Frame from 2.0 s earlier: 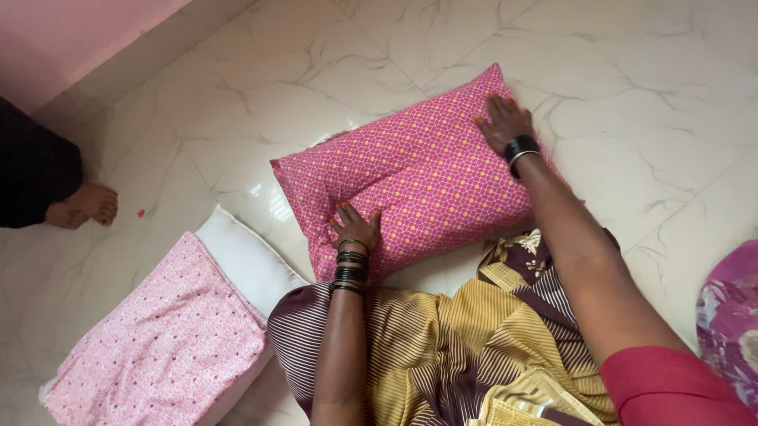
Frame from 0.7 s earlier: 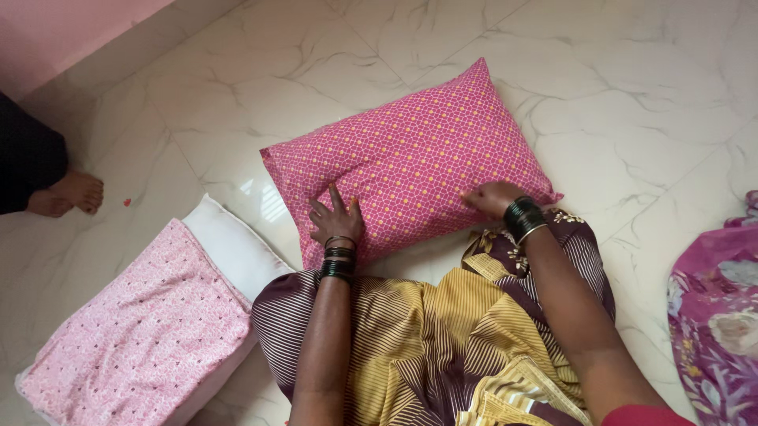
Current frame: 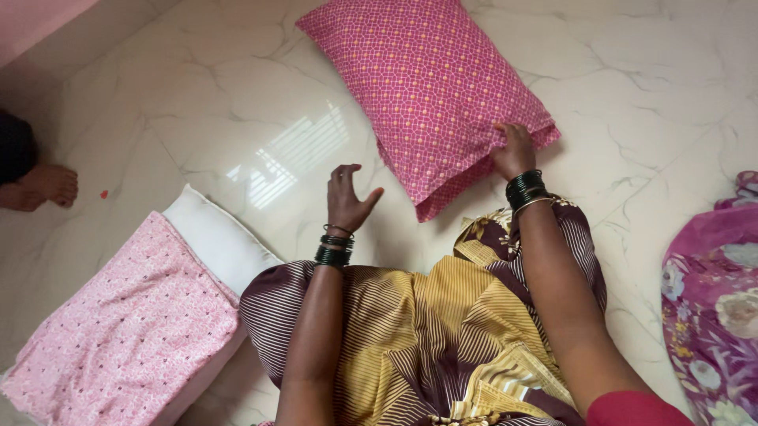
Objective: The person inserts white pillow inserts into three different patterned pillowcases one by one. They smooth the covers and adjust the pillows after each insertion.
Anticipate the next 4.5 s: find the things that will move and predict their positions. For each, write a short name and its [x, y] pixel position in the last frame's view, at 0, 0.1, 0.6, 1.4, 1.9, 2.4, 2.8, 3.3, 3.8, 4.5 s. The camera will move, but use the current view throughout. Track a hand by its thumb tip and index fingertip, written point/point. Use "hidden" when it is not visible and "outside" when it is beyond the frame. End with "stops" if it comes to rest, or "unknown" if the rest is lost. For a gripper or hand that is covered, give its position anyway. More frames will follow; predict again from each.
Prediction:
magenta patterned pillow: [426, 89] [430, 93] [441, 87] [418, 104] [409, 111] [414, 116] [425, 115] [442, 126] [454, 118] [434, 142]
left hand: [379, 190]/[356, 166] [405, 198]/[382, 173] [423, 195]/[428, 185] [381, 203]/[383, 201] [381, 220]/[381, 223] [412, 237]/[405, 236] [441, 264]/[444, 259] [349, 199]/[315, 180] [357, 200]/[326, 159] [312, 170]/[303, 156]
right hand: [497, 148]/[499, 125] [500, 144]/[502, 141] [473, 168]/[481, 159] [528, 157]/[525, 147] [418, 178]/[428, 146] [447, 145]/[473, 117] [449, 179]/[431, 153] [492, 117]/[499, 104] [397, 209]/[386, 164] [412, 164]/[416, 137]

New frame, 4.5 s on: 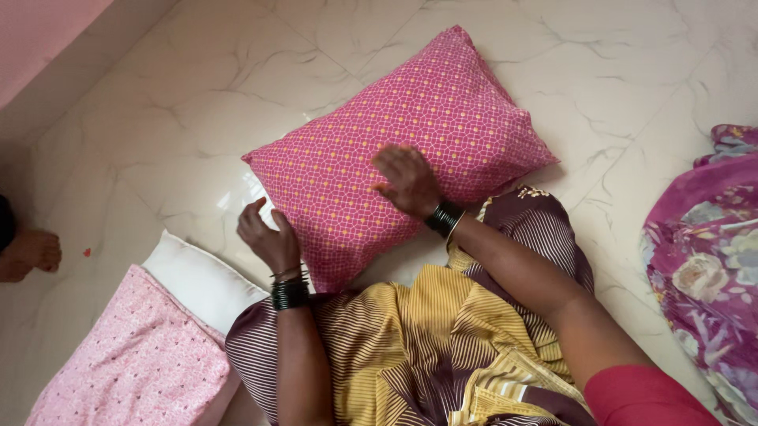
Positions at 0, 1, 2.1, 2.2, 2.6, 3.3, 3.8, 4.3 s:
magenta patterned pillow: [397, 160] [397, 160] [397, 160] [397, 160] [397, 160] [347, 205] [361, 168] [517, 83]
left hand: [276, 212]/[265, 200] [344, 198]/[321, 177] [339, 197]/[320, 176] [338, 197]/[319, 176] [339, 198]/[321, 177] [324, 203]/[302, 185] [268, 221]/[255, 214] [202, 293]/[139, 322]
right hand: [374, 188]/[374, 160] [404, 148]/[414, 118] [409, 147]/[416, 118] [388, 182]/[384, 149] [458, 121]/[473, 102] [367, 254]/[349, 214] [375, 192]/[347, 193] [492, 132]/[500, 98]

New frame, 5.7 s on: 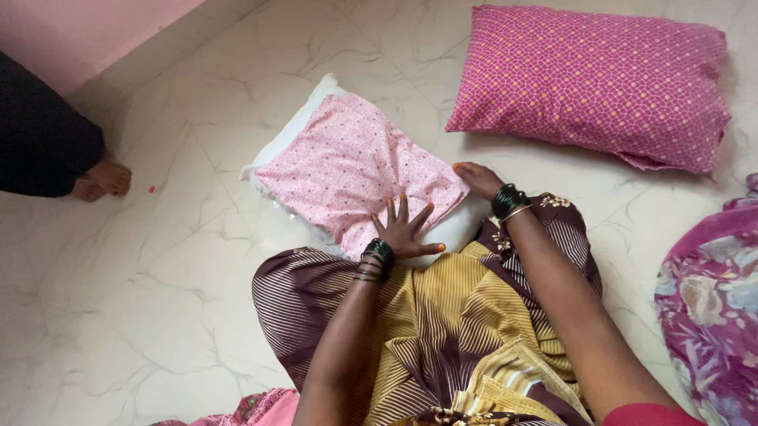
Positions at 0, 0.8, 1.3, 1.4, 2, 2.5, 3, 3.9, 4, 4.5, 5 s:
light pink dotted pillowcase: [355, 172] [367, 165] [371, 157] [379, 163] [397, 167] [393, 175] [162, 100] [335, 146] [337, 149] [333, 149] [344, 149]
white pillow insert: [367, 189] [386, 173] stops
left hand: [443, 253]/[431, 207] [393, 196]/[390, 197] [425, 204]/[419, 185] [406, 201]/[408, 197] [272, 209]/[269, 200] [238, 173]/[246, 174] [330, 188]/[295, 179] [347, 204]/[337, 190] [351, 198]/[347, 192] [337, 193]/[336, 188] [329, 214]/[329, 203]
right hand: [458, 167]/[460, 162] [476, 169]/[477, 168] [457, 189]/[459, 191] [494, 170]/[491, 171] [605, 159]/[600, 160] [543, 84]/[533, 79] [479, 10]/[477, 3] [416, 195]/[418, 164] [409, 201]/[405, 172] [422, 143]/[420, 123] [432, 188]/[428, 175]

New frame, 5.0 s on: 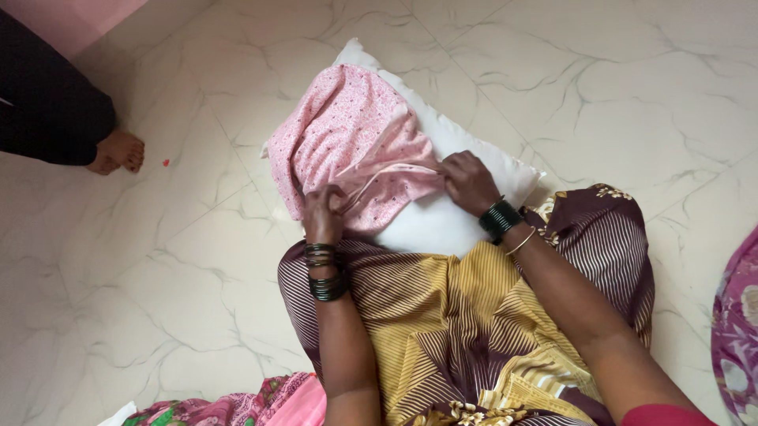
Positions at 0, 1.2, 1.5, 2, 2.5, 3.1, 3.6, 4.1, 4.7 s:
light pink dotted pillowcase: [353, 148] [403, 157] [364, 129] [379, 125] [381, 124] [401, 130] [411, 121] [441, 97] [415, 120]
white pillow insert: [432, 183] [656, 85] [568, 243] [564, 274] [554, 272] [551, 289] [544, 277] [544, 251] [555, 259]
left hand: [338, 204]/[338, 192] [351, 189]/[357, 162] [354, 194]/[361, 154] [365, 193]/[375, 156] [363, 195]/[373, 155] [393, 197]/[416, 160] [371, 188]/[381, 177] [378, 191]/[372, 166] [397, 205]/[385, 175]
right hand: [448, 176]/[443, 162] [727, 12]/[746, 5] [652, 384]/[621, 362] [442, 119]/[447, 101] [447, 166]/[469, 148] [439, 208]/[428, 205] [468, 142]/[461, 121] [521, 103]/[518, 72] [426, 241]/[397, 205]

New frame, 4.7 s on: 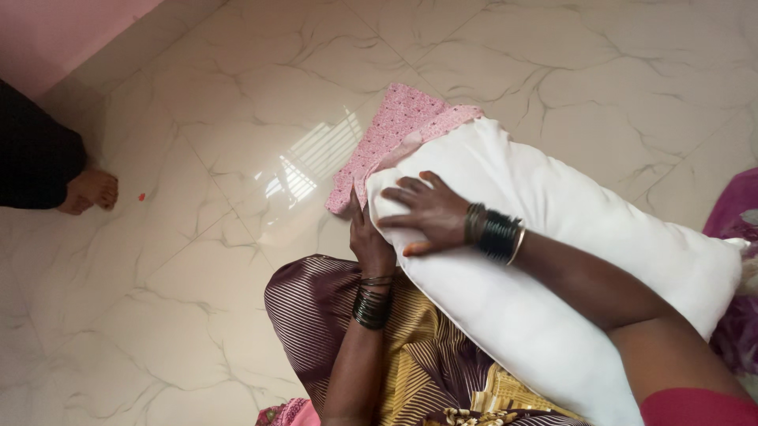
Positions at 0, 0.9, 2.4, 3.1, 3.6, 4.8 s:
light pink dotted pillowcase: [393, 136] [382, 184] [428, 178] [491, 125] [449, 144] [514, 148]
white pillow insert: [539, 260] [568, 272] [536, 287] [537, 250] [555, 262] [576, 241]
left hand: [382, 219]/[368, 190] [444, 258]/[446, 232] [564, 186]/[561, 186] [414, 203]/[397, 186] [410, 212]/[403, 196] [495, 255]/[494, 249]
right hand: [413, 252]/[382, 219] [405, 226]/[391, 207] [469, 165]/[472, 150] [542, 102]/[546, 90] [423, 189]/[417, 176] [517, 117]/[523, 99]

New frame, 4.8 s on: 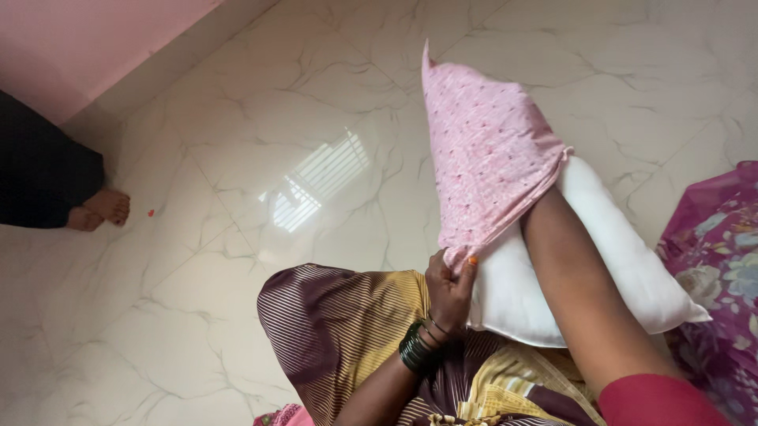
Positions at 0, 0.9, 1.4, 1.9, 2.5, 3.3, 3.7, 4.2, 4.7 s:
light pink dotted pillowcase: [488, 154] [440, 138] [428, 101] [442, 129] [417, 139] [404, 187] [394, 202] [399, 202] [411, 170]
white pillow insert: [557, 243] [495, 345] [456, 221] [509, 237] [541, 207] [542, 181] [534, 173] [542, 157] [546, 160]
left hand: [476, 256]/[475, 250] [414, 237]/[440, 227] [416, 229]/[412, 216] [387, 194]/[380, 192] [409, 193]/[407, 189] [470, 223]/[453, 233] [473, 225]/[450, 221] [494, 210]/[483, 215] [476, 217]/[471, 217]
right hand: [494, 127]/[499, 110] [488, 142]/[494, 126] [461, 200]/[461, 185] [531, 260]/[524, 249] [504, 269]/[505, 240] [456, 209]/[461, 203] [459, 213]/[469, 203] [468, 214]/[468, 213] [440, 205]/[436, 194]

